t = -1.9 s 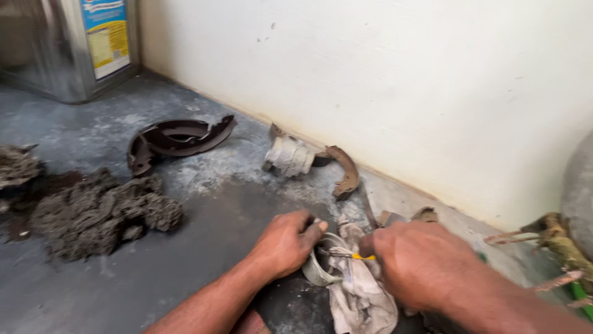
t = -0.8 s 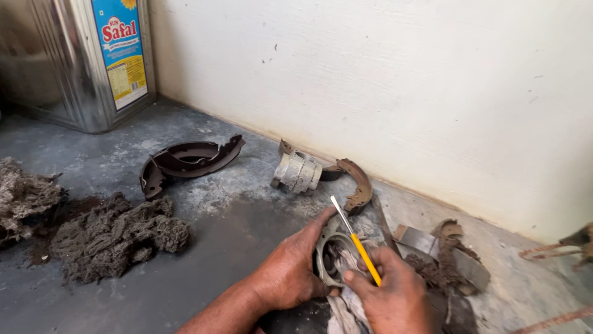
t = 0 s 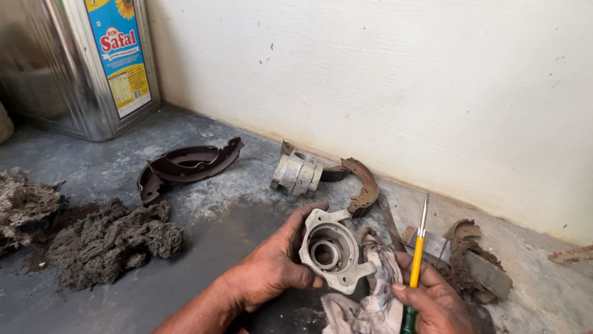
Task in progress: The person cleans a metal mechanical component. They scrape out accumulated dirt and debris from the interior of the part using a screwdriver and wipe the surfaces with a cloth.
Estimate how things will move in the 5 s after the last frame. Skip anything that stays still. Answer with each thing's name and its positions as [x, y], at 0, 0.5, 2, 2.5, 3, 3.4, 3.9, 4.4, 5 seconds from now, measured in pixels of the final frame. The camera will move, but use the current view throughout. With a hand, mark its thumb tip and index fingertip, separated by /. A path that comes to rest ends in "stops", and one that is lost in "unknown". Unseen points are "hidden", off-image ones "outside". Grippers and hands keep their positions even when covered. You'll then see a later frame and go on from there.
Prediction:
grey flanged metal housing: [332, 250] [333, 260] [325, 263] [317, 263] [323, 259] [322, 262] [318, 263] [324, 263] [329, 263]
green and yellow screwdriver: [414, 278] [391, 267] [416, 279] [481, 275] [496, 272] [432, 283] [378, 284] [378, 277] [374, 282]
dirty white cloth: [371, 297] [358, 301] [358, 289] [358, 288] [356, 286] [357, 287] [341, 292] [337, 299] [339, 305]
left hand: [317, 287]/[328, 207] [303, 279]/[330, 225] [313, 252]/[315, 243] [309, 245]/[307, 213] [307, 257]/[322, 254] [313, 285]/[311, 205] [314, 308]/[319, 221] [322, 308]/[318, 222] [315, 294]/[323, 218]
right hand: [401, 291]/[396, 262] [373, 271]/[374, 273] [423, 296]/[414, 274] [498, 295]/[485, 258] [513, 293]/[482, 273] [434, 279]/[420, 269] [355, 268]/[357, 266] [352, 270]/[352, 259] [346, 267]/[348, 257]

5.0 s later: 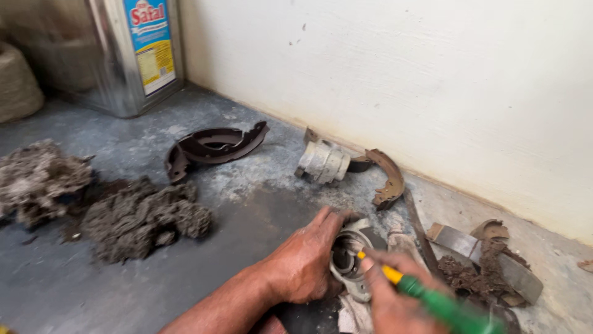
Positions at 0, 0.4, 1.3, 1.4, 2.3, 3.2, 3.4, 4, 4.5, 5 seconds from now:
green and yellow screwdriver: [398, 280] [375, 297] [388, 314] [402, 306] [389, 291] [461, 298] [458, 292] [436, 301] [426, 295] [421, 293]
dirty white cloth: [369, 302] [379, 279] [385, 282] [382, 290] [376, 299] [382, 302] [379, 302] stops
left hand: [339, 288]/[350, 212] [332, 287]/[347, 213] [332, 285]/[360, 220] [331, 289]/[363, 221] [331, 287]/[356, 216] [341, 293]/[359, 217] [345, 299]/[352, 214] [345, 294]/[349, 214] [350, 302]/[352, 209] [343, 293]/[349, 204]
right hand: [370, 263]/[372, 253] [359, 279]/[361, 268] [363, 301]/[357, 293] [374, 289]/[364, 280] [356, 280]/[353, 273] [418, 285]/[415, 284] [417, 282]/[414, 279] [401, 288]/[399, 281] [396, 277]/[393, 271] [392, 281]/[387, 274]

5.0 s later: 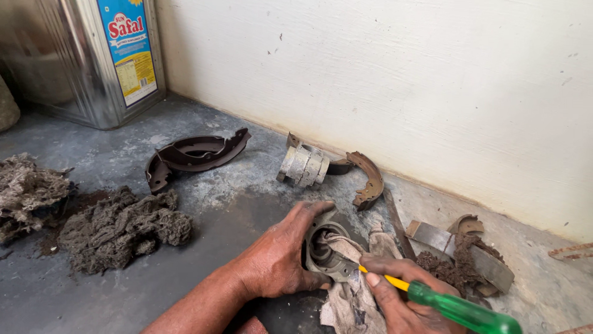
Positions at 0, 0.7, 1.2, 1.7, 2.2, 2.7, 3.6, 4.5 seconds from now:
green and yellow screwdriver: [402, 285] [424, 279] [375, 284] [366, 288] [368, 275] [371, 272] [391, 277] [373, 286]
dirty white cloth: [357, 295] [358, 290] [346, 292] [342, 291] [343, 296] [343, 296] [350, 296] [345, 300]
left hand: [326, 289]/[329, 202] [330, 287]/[332, 202] [329, 284]/[328, 201] stops
right hand: [374, 274]/[369, 269] [381, 266]/[377, 261] [354, 275]/[349, 267] [352, 279]/[344, 271] [348, 264]/[343, 259] [349, 257]/[349, 248] [367, 263]/[368, 260] [356, 273]/[355, 264]

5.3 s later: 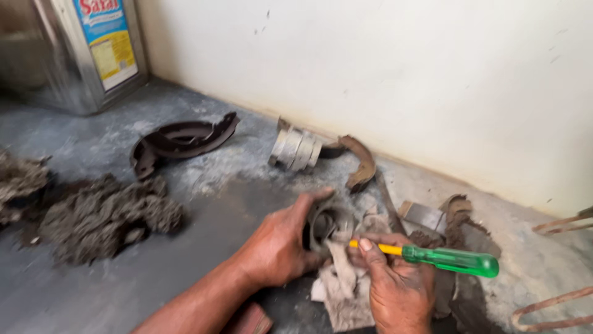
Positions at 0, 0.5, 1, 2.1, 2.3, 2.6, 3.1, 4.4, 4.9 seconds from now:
grey flanged metal housing: [329, 227] [325, 220] [326, 220] [316, 219] [316, 207] [313, 202] [312, 198] [308, 199] [314, 198]
green and yellow screwdriver: [398, 250] [383, 242] [389, 245] [382, 251] [390, 243] [388, 240] [382, 226] [350, 234] [351, 228]
dirty white cloth: [346, 283] [339, 278] [338, 279] [339, 278] [340, 271] [337, 260] [334, 263] [323, 254] [323, 258]
left hand: [327, 260]/[326, 189] [324, 250]/[323, 180] [324, 255]/[321, 183] [313, 248]/[317, 193] [313, 235]/[312, 184] [311, 230]/[304, 181] [307, 226]/[295, 180] [300, 197]/[297, 175] [299, 194]/[294, 179]
right hand: [368, 238]/[367, 237] [352, 232]/[353, 230] [358, 236]/[354, 234] [355, 238]/[354, 228] [362, 231]/[360, 221] [359, 226]/[353, 218] [352, 215]/[347, 209] [329, 222]/[334, 218] [331, 217]/[335, 210]

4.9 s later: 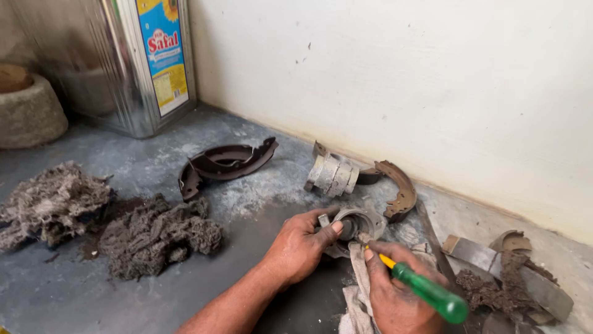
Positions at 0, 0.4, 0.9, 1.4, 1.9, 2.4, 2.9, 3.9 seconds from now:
green and yellow screwdriver: [392, 265] [394, 271] [402, 269] [403, 274] [399, 273] [396, 274] [421, 268] [414, 276]
left hand: [339, 226]/[334, 210] [339, 228]/[334, 211] [341, 231]/[337, 213] [345, 234]/[336, 213] [347, 235]/[336, 212] [342, 228]/[335, 209] [340, 230]/[336, 210] [348, 234]/[346, 210]
right hand: [371, 252]/[375, 244] [373, 256]/[375, 251] [375, 255]/[376, 249] [373, 258]/[371, 255] [370, 253]/[372, 253] [369, 259]/[369, 254] [388, 255]/[386, 254] [384, 258]/[379, 256]

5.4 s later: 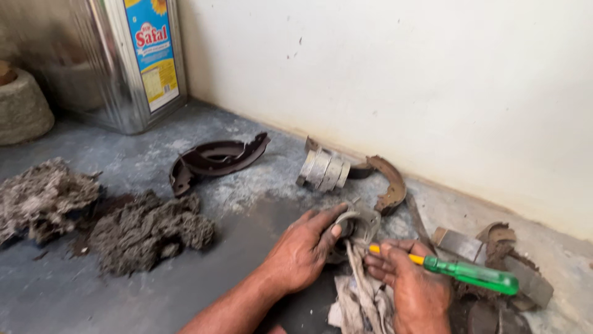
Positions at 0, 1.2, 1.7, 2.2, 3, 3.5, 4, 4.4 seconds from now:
grey flanged metal housing: [354, 230] [344, 223] stops
green and yellow screwdriver: [421, 261] [411, 258] [392, 259] [382, 260] [403, 262] [404, 267] [409, 265] [414, 256]
dirty white cloth: [362, 295] [360, 290] [354, 287] [349, 288] [351, 291] [350, 292] [352, 296] [354, 294]
left hand: [339, 227]/[341, 203] [335, 219]/[326, 203] [336, 227]/[338, 209] [338, 230]/[339, 202] stops
right hand: [387, 247]/[385, 246] [379, 248]/[373, 243] [364, 246]/[363, 245] [360, 250]/[361, 242] [373, 246]/[372, 242] [369, 250]/[367, 248] [373, 245]/[372, 243] [377, 244]/[376, 242]

